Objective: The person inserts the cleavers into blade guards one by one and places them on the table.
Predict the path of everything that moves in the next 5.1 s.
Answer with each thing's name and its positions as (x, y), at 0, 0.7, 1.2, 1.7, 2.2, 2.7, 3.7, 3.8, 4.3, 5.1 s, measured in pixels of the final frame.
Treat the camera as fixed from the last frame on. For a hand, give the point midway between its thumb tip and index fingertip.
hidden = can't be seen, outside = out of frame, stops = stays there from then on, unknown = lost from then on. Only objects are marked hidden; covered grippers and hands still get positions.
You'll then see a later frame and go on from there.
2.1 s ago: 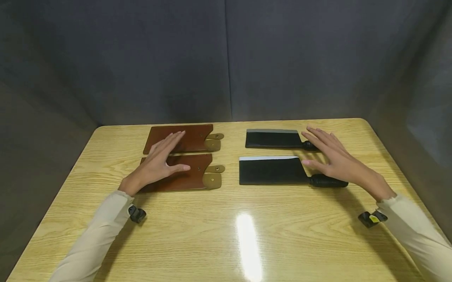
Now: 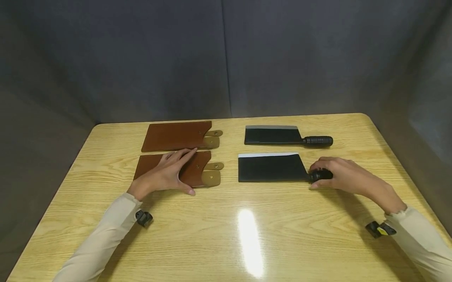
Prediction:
wide black cleaver: (288, 168) (289, 169) (288, 169) (288, 165) (283, 163) (277, 165) (266, 167) (265, 168) (261, 168) (256, 169)
brown leather blade guard: (179, 170) (179, 170) (180, 169) (180, 171) (181, 171) (183, 170) (185, 169) (185, 170) (188, 171) (192, 172)
left hand: (199, 168) (199, 167) (199, 166) (201, 167) (202, 168) (204, 168) (207, 168) (208, 168) (210, 170) (214, 171)
right hand: (305, 178) (308, 179) (306, 177) (306, 174) (302, 171) (296, 173) (285, 175) (285, 176) (281, 176) (276, 176)

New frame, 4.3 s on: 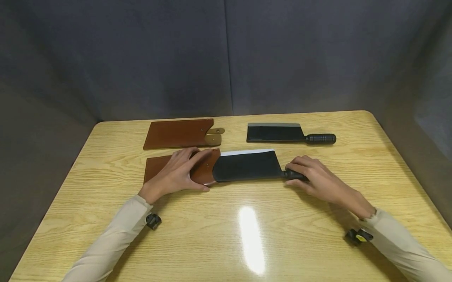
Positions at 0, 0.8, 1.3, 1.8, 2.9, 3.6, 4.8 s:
wide black cleaver: (263, 166) (259, 167) (255, 168) (251, 168) (248, 169) (249, 170) (242, 173)
brown leather blade guard: (190, 168) (194, 169) (196, 170) (198, 169) (197, 171) (197, 171) (205, 174)
left hand: (212, 168) (217, 169) (219, 170) (222, 170) (222, 170) (223, 170) (231, 174)
right hand: (283, 174) (279, 174) (275, 174) (272, 175) (267, 176) (274, 176) (264, 181)

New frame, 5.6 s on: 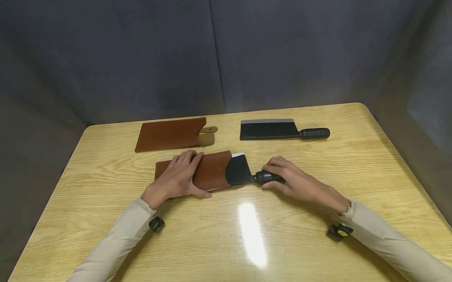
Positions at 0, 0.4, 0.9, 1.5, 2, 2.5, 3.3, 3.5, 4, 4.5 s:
left hand: (209, 172) (212, 170) (215, 170) (215, 170) (215, 170) (189, 166) (178, 154) (179, 154) (183, 156) (183, 156)
right hand: (261, 175) (261, 177) (255, 179) (255, 179) (255, 178) (258, 178) (258, 181) (256, 180) (253, 179) (250, 178)

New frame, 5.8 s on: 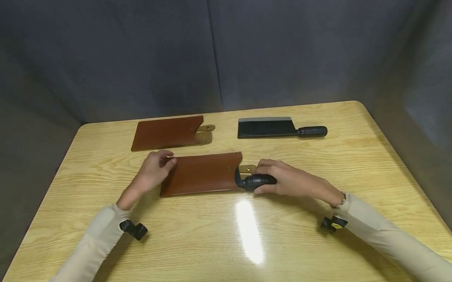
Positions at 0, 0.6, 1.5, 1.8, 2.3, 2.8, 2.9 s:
left hand: (179, 156) (181, 152) (184, 143) (184, 140) (183, 136) stops
right hand: (252, 184) (267, 156) (277, 145) (281, 142) (287, 138) (291, 137) (292, 136)

